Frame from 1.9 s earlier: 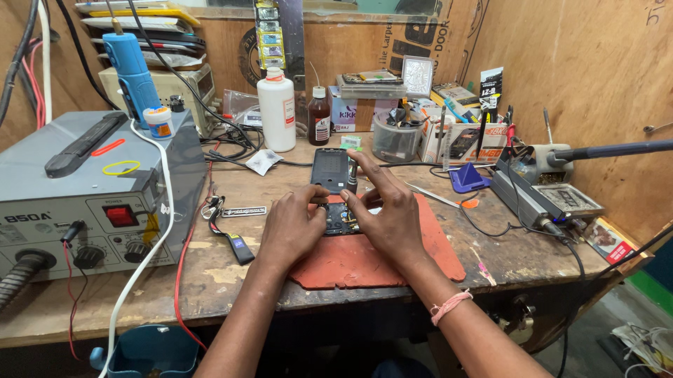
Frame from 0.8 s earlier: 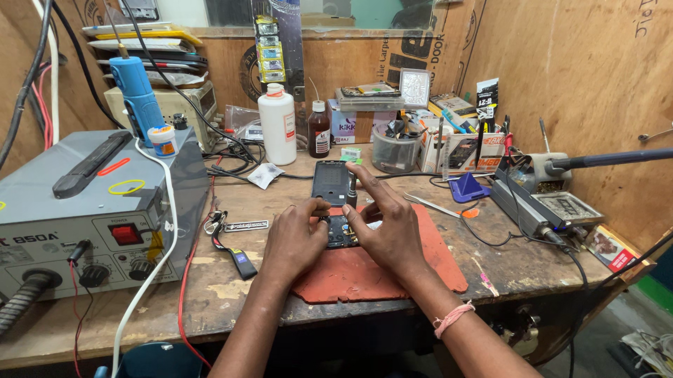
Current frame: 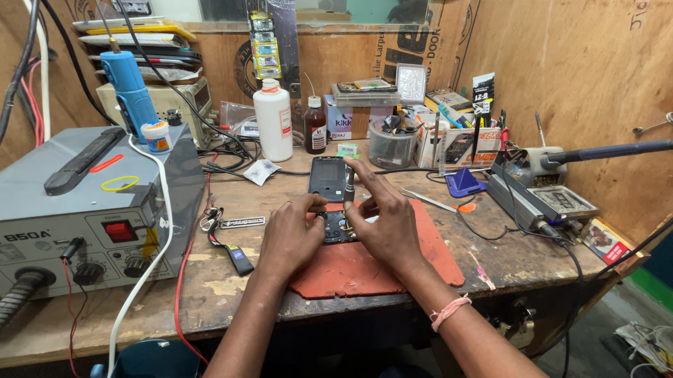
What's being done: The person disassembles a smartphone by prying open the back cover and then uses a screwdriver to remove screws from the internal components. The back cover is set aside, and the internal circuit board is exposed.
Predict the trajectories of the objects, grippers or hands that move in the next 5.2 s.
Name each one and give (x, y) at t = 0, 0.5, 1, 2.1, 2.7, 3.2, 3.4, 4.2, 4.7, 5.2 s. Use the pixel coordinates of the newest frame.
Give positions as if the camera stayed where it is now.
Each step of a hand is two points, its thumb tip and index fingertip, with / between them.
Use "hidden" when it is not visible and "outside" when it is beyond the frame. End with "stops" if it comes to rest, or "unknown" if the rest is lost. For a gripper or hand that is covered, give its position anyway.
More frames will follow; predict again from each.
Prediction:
left hand: (317, 219)/(321, 203) (316, 220)/(321, 203) (315, 219)/(321, 204) (309, 217)/(323, 203) (308, 215)/(320, 196) (317, 213)/(328, 203) (326, 218)/(335, 209) stops
right hand: (349, 207)/(348, 155) (357, 198)/(349, 152) (346, 201)/(351, 156) (353, 198)/(352, 155) (363, 202)/(356, 154) (350, 203)/(355, 158) (364, 198)/(354, 155) (353, 205)/(356, 157) (364, 206)/(357, 154) (366, 206)/(356, 153)

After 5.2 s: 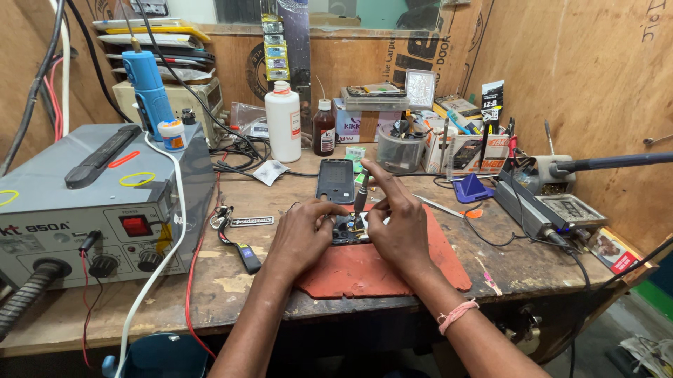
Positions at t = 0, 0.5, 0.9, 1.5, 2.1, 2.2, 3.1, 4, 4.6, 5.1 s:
precision screwdriver: (361, 196) (376, 189) (376, 189) (378, 188) (380, 188) (381, 187) (367, 189) (352, 187) (341, 189) (341, 188)
left hand: (329, 219)/(343, 211) (333, 221)/(342, 214) (347, 230)/(343, 218) (310, 215)/(311, 211) (336, 234)/(324, 199) (350, 249)/(330, 195) (313, 219)/(322, 203) (315, 221)/(331, 219) stops
right hand: (373, 209)/(365, 156) (368, 201)/(387, 159) (370, 198)/(390, 161) (370, 198)/(390, 161) (371, 197)/(393, 160) (371, 196)/(394, 160) (360, 201)/(376, 151) (347, 197)/(359, 151) (336, 200)/(341, 154) (330, 200)/(340, 152)

